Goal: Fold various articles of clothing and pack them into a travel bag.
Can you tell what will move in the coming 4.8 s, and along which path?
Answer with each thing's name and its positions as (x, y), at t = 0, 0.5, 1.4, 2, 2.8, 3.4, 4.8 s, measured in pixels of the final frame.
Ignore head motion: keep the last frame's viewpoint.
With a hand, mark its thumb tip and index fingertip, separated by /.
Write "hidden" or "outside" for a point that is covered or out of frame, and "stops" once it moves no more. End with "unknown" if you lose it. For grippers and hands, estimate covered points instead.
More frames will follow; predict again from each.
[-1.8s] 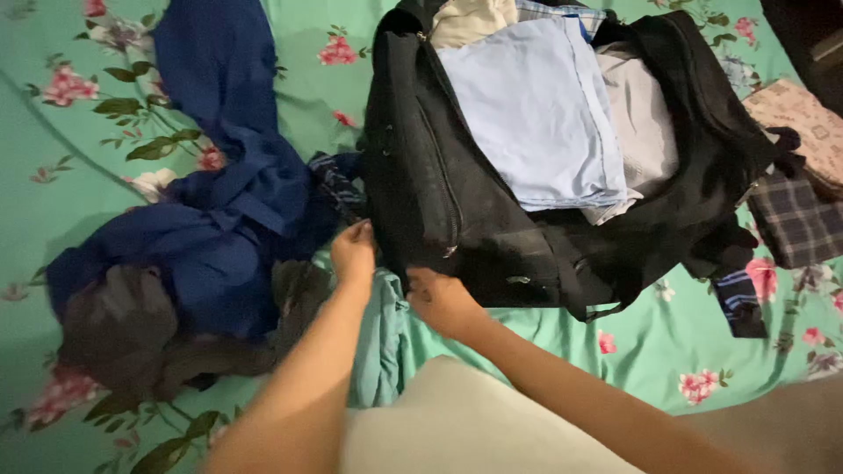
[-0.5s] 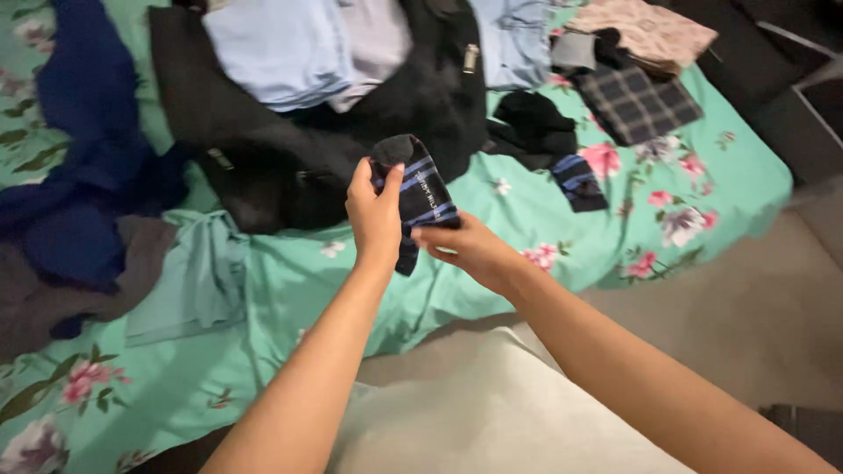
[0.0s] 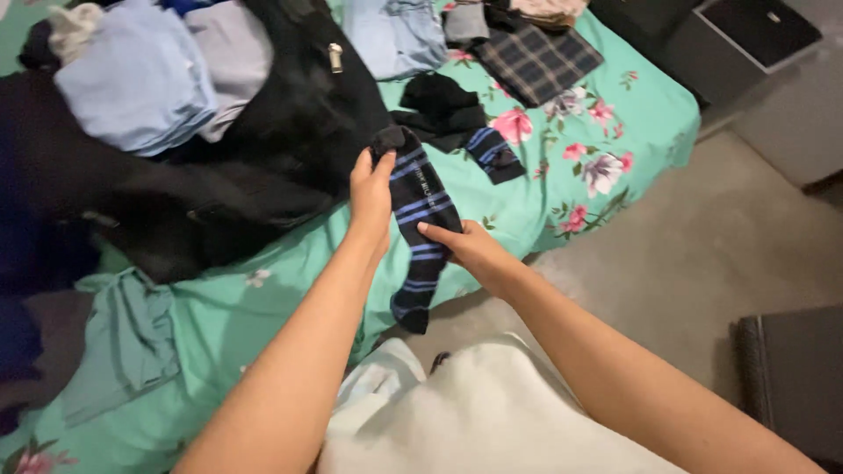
black sock with blue stripes: (424, 226) (481, 185) (548, 120) (577, 127) (507, 54) (461, 59) (453, 29)
black sock with blue stripes: (494, 154) (494, 154) (481, 142) (514, 135) (481, 91) (441, 90) (439, 52)
left hand: (392, 151)/(398, 144) (453, 125)/(467, 141) (491, 170)/(495, 162) (498, 116)/(485, 116) (490, 10)/(487, 11) (449, 74)/(424, 85) (434, 50)/(417, 27)
right hand: (422, 228)/(422, 236) (493, 158)/(480, 164) (549, 108)/(542, 107) (555, 117)/(565, 103) (489, 63)/(480, 85) (452, 79)/(448, 68) (468, 16)/(469, 37)

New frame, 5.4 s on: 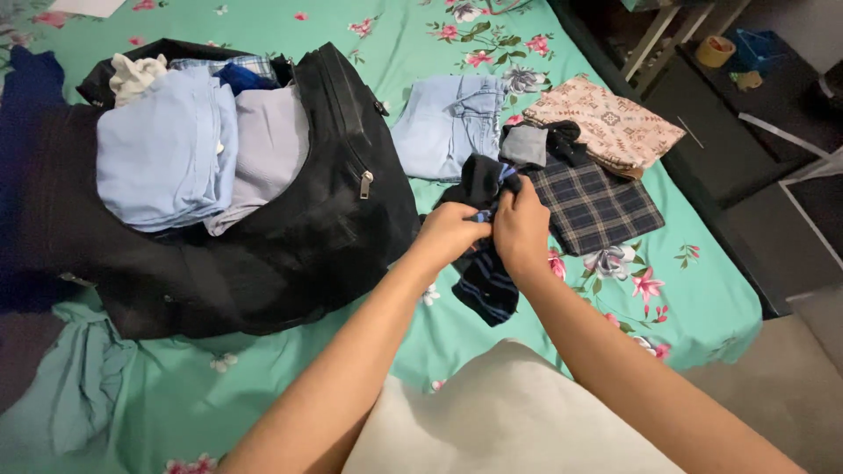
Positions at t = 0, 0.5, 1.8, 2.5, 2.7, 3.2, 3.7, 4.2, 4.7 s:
black sock with blue stripes: (487, 237) (487, 243) (471, 247) (458, 258) (448, 268) (449, 266) (441, 261) (461, 250) (499, 250)
black sock with blue stripes: (485, 274) (479, 263) (456, 268) (442, 281) (432, 292) (439, 282) (418, 272) (412, 249) (485, 254)
left hand: (491, 229)/(484, 235) (474, 189)/(487, 189) (466, 201)/(469, 205) (440, 232)/(418, 209) (417, 231)/(392, 209) (434, 226)/(434, 233) (403, 240)/(395, 234) (371, 232)/(361, 228) (458, 264)/(453, 226)
right hand: (510, 186)/(510, 185) (503, 202)/(508, 197) (486, 211)/(482, 204) (454, 230)/(458, 222) (433, 243)/(430, 233) (448, 240)/(442, 221) (465, 249)/(471, 266) (522, 246)/(520, 251) (536, 222)/(519, 228)

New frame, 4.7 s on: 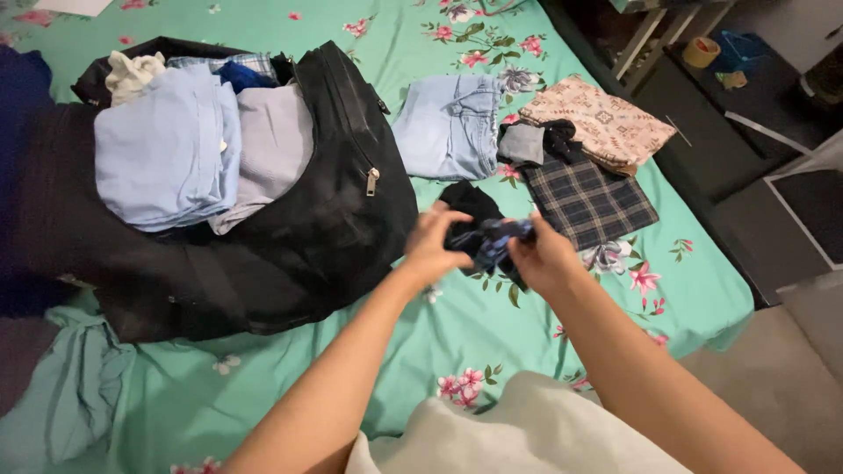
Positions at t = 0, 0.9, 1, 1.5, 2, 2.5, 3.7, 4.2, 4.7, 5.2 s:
black sock with blue stripes: (501, 244) (542, 280) (545, 275) (573, 239) (566, 220) (566, 213) (571, 197) (573, 198) (575, 195) (581, 187)
black sock with blue stripes: (487, 248) (531, 298) (536, 294) (571, 257) (561, 245) (567, 235) (566, 215) (567, 212) (565, 210) (572, 205)
black socks with gray patches: (472, 204) (472, 204) (472, 204) (497, 184) (525, 154) (498, 190) (563, 134) (567, 127) (572, 129) (582, 117)
left hand: (463, 257)/(457, 220) (499, 266)/(484, 269) (492, 253)/(472, 249) (494, 235)/(452, 220) (536, 227)/(538, 226) (500, 230)/(461, 235) (542, 200)/(528, 195) (505, 181)/(506, 174) (505, 192)/(502, 187) (544, 187)/(526, 179)
right hand: (536, 215)/(520, 221) (534, 263)/(531, 269) (536, 258)/(537, 267) (556, 226)/(560, 234) (550, 217)/(554, 228) (549, 222)/(552, 226) (558, 177)/(543, 185) (570, 168)/(556, 176) (576, 164)/(561, 168) (578, 158)/(562, 160)

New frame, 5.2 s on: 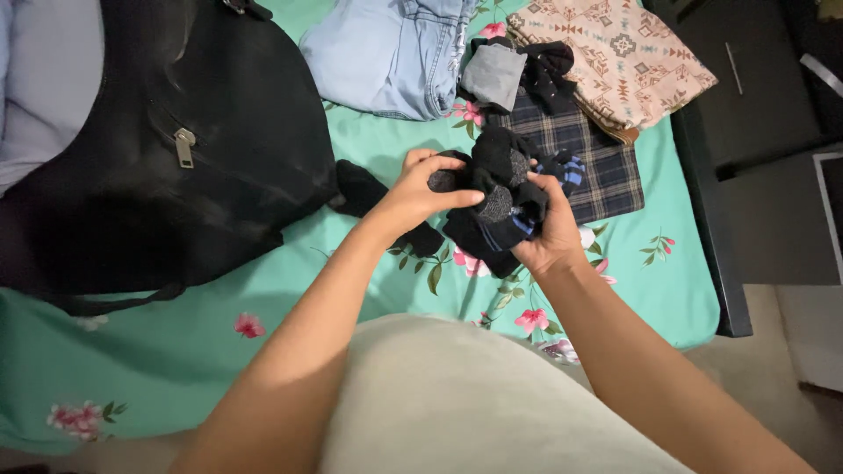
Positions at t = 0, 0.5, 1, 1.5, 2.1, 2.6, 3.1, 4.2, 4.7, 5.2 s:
black sock with blue stripes: (520, 213) (529, 215) (541, 206) (548, 177) (550, 199) (443, 249) (267, 241) (285, 137) (272, 121) (200, 43)
black sock with blue stripes: (501, 234) (512, 230) (528, 223) (538, 209) (542, 219) (438, 278) (259, 265) (282, 152) (264, 136) (197, 66)
black socks with gray patches: (490, 182) (495, 194) (501, 191) (501, 191) (505, 208) (408, 261) (231, 268) (266, 218) (262, 222) (250, 139)
dark sock with gray toe: (369, 198) (377, 195) (384, 196) (401, 195) (286, 255) stops
small black sock: hidden hidden hidden hidden hidden (504, 215) (494, 238) stops
black duffel bag: (145, 151) (145, 151) (145, 151) (145, 151) (145, 151) (145, 151) (145, 151) outside outside outside
left hand: (472, 198)/(461, 171) (412, 215)/(397, 212) (422, 208)/(413, 210) (474, 219)/(483, 203) (394, 228)/(377, 236) (409, 191)/(417, 182) (193, 177)/(135, 142) (172, 158)/(163, 150) (123, 124)/(116, 108) (104, 40)/(100, 45)
right hand: (531, 171)/(513, 163) (538, 181)/(524, 176) (549, 181)/(531, 169) (542, 179)/(524, 171) (552, 193)/(547, 183) (427, 235)/(400, 238) (216, 250)/(226, 247) (215, 171)/(306, 160) (208, 158)/(289, 139) (147, 109)/(239, 68)

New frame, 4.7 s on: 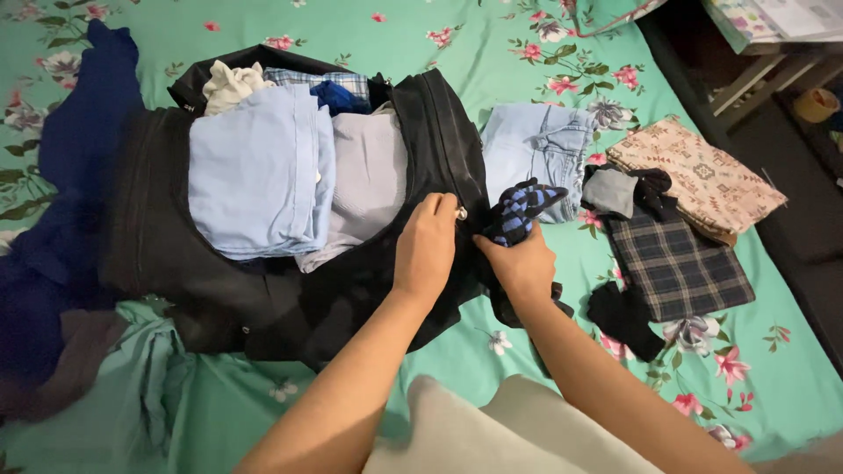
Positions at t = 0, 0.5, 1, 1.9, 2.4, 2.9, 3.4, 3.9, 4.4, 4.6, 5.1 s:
black sock with blue stripes: (519, 213) (497, 167) (521, 182) (542, 194) (552, 194) (560, 195) (551, 189) (576, 194) (574, 194) (576, 194) (548, 190)
black sock with blue stripes: (511, 224) (491, 180) (513, 196) (538, 201) (548, 200) (556, 201) (546, 197) (570, 201) (568, 202) (571, 202) (544, 199)
black socks with gray patches: (503, 287) (505, 226) (506, 163) hidden hidden hidden hidden hidden hidden hidden hidden
black duffel bag: (300, 221) (294, 207) (299, 206) (309, 202) (311, 195) (312, 202) (313, 198) (317, 197) (325, 192) (331, 192) (316, 197)
left hand: (453, 216)/(453, 206) (437, 170)/(431, 173) (429, 139)/(427, 137) (437, 157)/(422, 133) (449, 166)/(461, 149) (438, 185)/(437, 177) (466, 205)/(472, 205) (453, 227)/(456, 202) (450, 230)/(475, 190) (460, 190)/(458, 144) (466, 190)/(460, 163)
right hand: (475, 240)/(519, 227) (453, 208)/(514, 180) (482, 217)/(523, 206) (508, 203)/(543, 225) (514, 204)/(552, 229) (522, 208)/(561, 229) (513, 210)/(554, 221) (540, 211)/(581, 216) (538, 210)/(578, 221) (541, 210)/(578, 222) (515, 216)/(553, 220)

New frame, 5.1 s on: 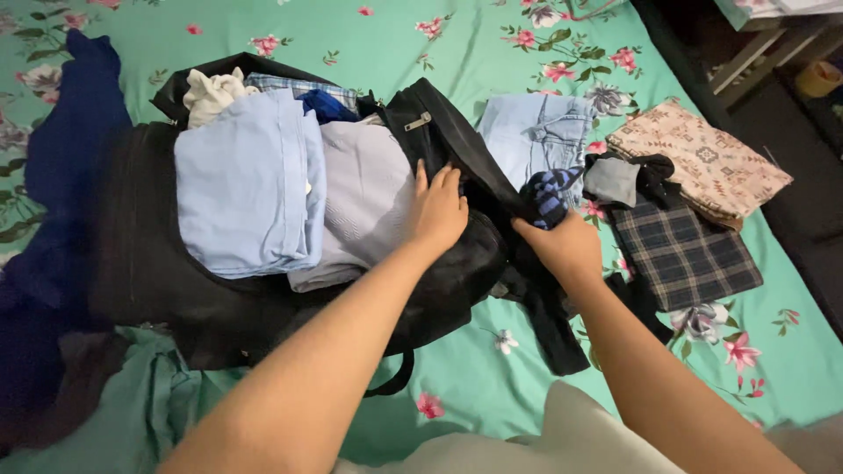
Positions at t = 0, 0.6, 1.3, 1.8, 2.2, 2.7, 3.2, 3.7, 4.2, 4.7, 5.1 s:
black sock with blue stripes: (551, 196) (517, 188) (581, 158) (543, 78) (515, 85) (363, 178) (262, 227) (315, 263) hidden hidden hidden
black sock with blue stripes: (547, 205) (519, 202) (581, 169) (542, 97) (513, 105) (369, 199) (278, 244) hidden hidden hidden hidden
black socks with gray patches: hidden (525, 248) (550, 199) (498, 97) (470, 105) (328, 188) (230, 238) hidden hidden hidden hidden
black duffel bag: (306, 221) (298, 221) (300, 207) (300, 207) (300, 207) (309, 223) (339, 205) (337, 204) (362, 195) (307, 221) (307, 221)
left hand: (464, 200)/(456, 171) (412, 140)/(410, 112) (446, 151)/(440, 139) (454, 118)/(457, 127) (434, 147)/(437, 143) (334, 306)/(316, 283) (318, 326)/(326, 318) (315, 326)/(313, 319) (331, 320)/(333, 316) (421, 280)/(408, 254) (612, 265)/(601, 238)
right hand: (516, 225)/(556, 227) (491, 233)/(531, 216) (541, 172)/(557, 164) (490, 108)/(503, 106) (462, 114)/(477, 127) (330, 215)/(349, 183) (269, 279)/(265, 223) (345, 286)/(322, 270) (349, 282)/(355, 267) (412, 253)/(398, 240) (625, 209)/(614, 192)

